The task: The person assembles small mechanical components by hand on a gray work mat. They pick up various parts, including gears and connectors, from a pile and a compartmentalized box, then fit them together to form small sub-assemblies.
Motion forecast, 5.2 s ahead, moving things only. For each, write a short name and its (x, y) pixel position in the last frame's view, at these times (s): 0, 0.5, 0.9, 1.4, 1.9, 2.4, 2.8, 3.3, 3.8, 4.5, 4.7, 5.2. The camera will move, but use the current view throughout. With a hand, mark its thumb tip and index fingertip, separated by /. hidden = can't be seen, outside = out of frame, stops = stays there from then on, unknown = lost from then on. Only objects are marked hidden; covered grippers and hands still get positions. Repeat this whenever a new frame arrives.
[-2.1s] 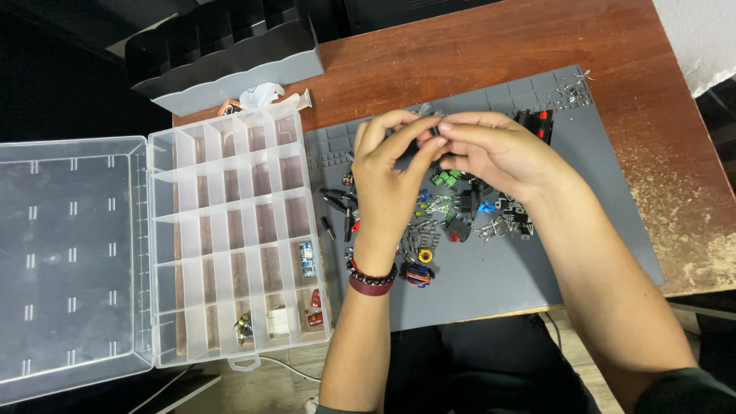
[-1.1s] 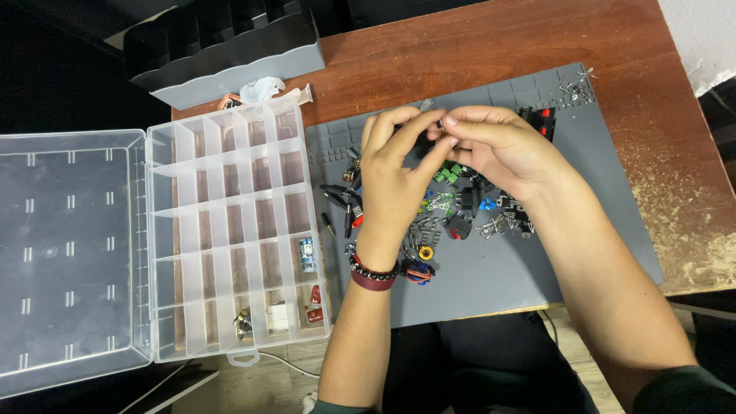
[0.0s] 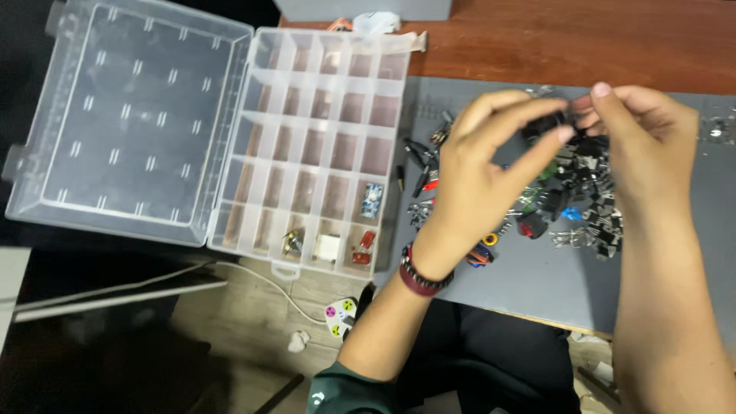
small black component: (567, 117) (270, 239) (248, 242) hidden hidden hidden hidden hidden hidden hidden hidden hidden
small black push button with white cap: hidden hidden hidden hidden hidden (533, 132) (560, 102) (568, 96) (562, 97) (568, 96) (566, 99) (567, 106)
left hand: (560, 135)/(560, 105) (275, 247)/(266, 230) (231, 247)/(254, 231) (237, 247)/(265, 248) (262, 243)/(270, 251) (330, 246)/(328, 229) (549, 144)/(551, 116) (561, 98)/(564, 74) (554, 103)/(556, 93) (563, 106)/(563, 93) (560, 107)/(562, 87) (562, 106)/(572, 93)
right hand: (596, 87)/(585, 98) (576, 97)/(571, 109) (555, 106)/(554, 117) (553, 110)/(551, 117) (552, 117)/(552, 124) (524, 144)/(532, 123) (551, 112)/(569, 92) (565, 103)/(574, 91) (561, 102)/(567, 90) (576, 95)/(563, 86) (579, 90)/(557, 92) (577, 96)/(548, 122)

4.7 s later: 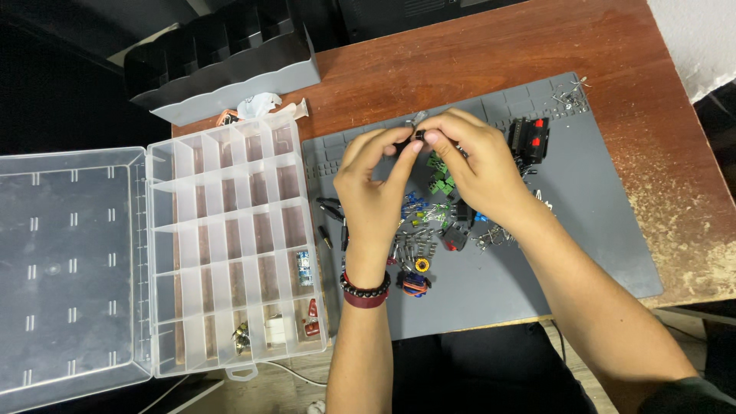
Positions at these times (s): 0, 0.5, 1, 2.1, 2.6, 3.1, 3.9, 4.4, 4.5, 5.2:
left hand: (418, 144)/(411, 129) (418, 144)/(419, 132) (410, 141)/(411, 132) (411, 145)/(411, 138) (412, 141)/(410, 129) (425, 148)/(420, 135) (426, 149)/(426, 143) (412, 141)/(413, 130) (411, 141)/(412, 133) (404, 138)/(406, 138)
right hand: (427, 125)/(413, 131) (430, 128)/(419, 155) (420, 141)/(418, 127) (417, 146)/(415, 136) (428, 133)/(423, 125) (433, 127)/(427, 135) (436, 119)/(427, 151) (424, 137)/(422, 126) (422, 143)/(422, 126) (416, 148)/(413, 123)

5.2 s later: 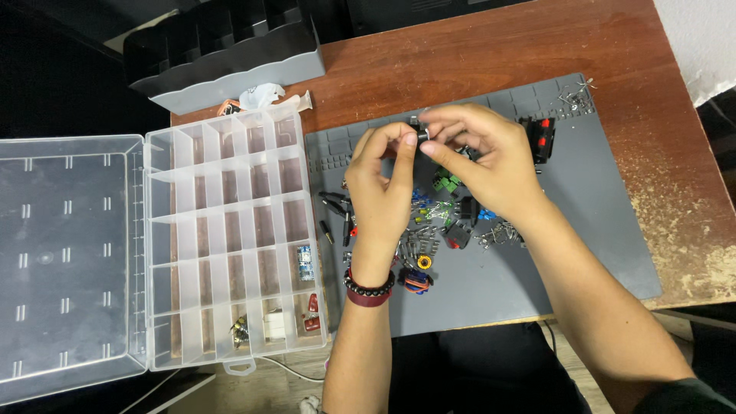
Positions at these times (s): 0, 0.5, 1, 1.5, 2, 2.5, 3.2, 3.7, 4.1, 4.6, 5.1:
left hand: (413, 133)/(415, 133) (420, 135)/(420, 125) (413, 132)/(417, 132) (425, 142)/(423, 121) (426, 139)/(432, 120) (421, 140)/(431, 123) (433, 142)/(426, 120) (436, 145)/(428, 125) (435, 146)/(429, 124) (433, 145)/(427, 129) (422, 141)/(424, 132)
right hand: (424, 144)/(422, 118) (433, 130)/(425, 135) (428, 140)/(427, 118) (426, 143)/(430, 123) (438, 139)/(431, 117) (434, 133)/(430, 122) (435, 133)/(431, 127) (442, 128)/(423, 138) (438, 132)/(424, 140) (439, 135)/(423, 136) (431, 141)/(427, 131)

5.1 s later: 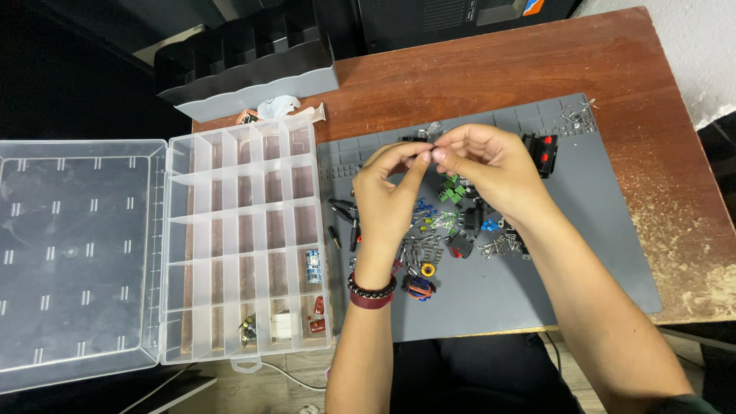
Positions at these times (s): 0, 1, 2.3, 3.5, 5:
left hand: (428, 155)/(430, 146) (404, 142)/(426, 139) (428, 152)/(429, 141) (443, 155)/(433, 138) (443, 158)/(437, 134)
right hand: (437, 154)/(433, 145) (429, 160)/(432, 139) (429, 152)/(433, 139) (444, 138)/(432, 151) (444, 138)/(434, 157)

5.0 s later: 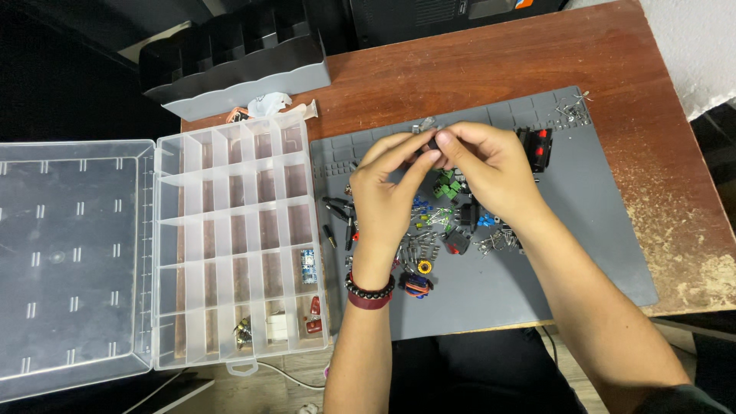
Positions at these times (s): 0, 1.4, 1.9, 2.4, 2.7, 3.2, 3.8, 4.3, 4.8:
left hand: (438, 154)/(431, 129) (437, 153)/(427, 127) (425, 146)/(422, 130) (422, 142)/(429, 136) (423, 147)/(420, 123) (429, 150)/(425, 124) (426, 147)/(423, 132) (419, 145)/(420, 134) (434, 149)/(431, 135)
right hand: (438, 133)/(429, 152) (436, 136)/(432, 139) (437, 136)/(428, 140) (429, 143)/(425, 127) (433, 143)/(435, 130) (433, 144)/(433, 130) (439, 133)/(429, 148) (432, 140)/(428, 132) (445, 134)/(438, 164)

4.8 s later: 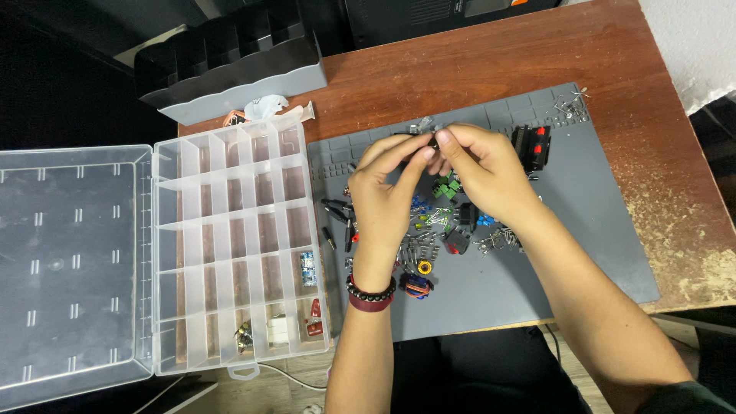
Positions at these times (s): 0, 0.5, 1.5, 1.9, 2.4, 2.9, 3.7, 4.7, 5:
small black push button with white cap: (435, 140) (428, 142) (429, 139) (422, 137) (418, 140) (423, 147) (427, 144) (425, 145) (439, 136)
left hand: (431, 149)/(428, 135) (425, 145)/(423, 132) (428, 145)/(424, 131) (425, 146)/(418, 134) (426, 145)/(422, 137) (418, 145)/(423, 138) (425, 145)/(426, 136) (421, 142)/(427, 137) (428, 145)/(420, 121)
right hand: (442, 133)/(435, 164) (442, 130)/(439, 97) (439, 128)/(432, 136) (429, 142)/(424, 141) (425, 146)/(415, 136) (421, 150)/(425, 133) (426, 146)/(423, 128) (423, 152)/(427, 138) (437, 137)/(436, 127)

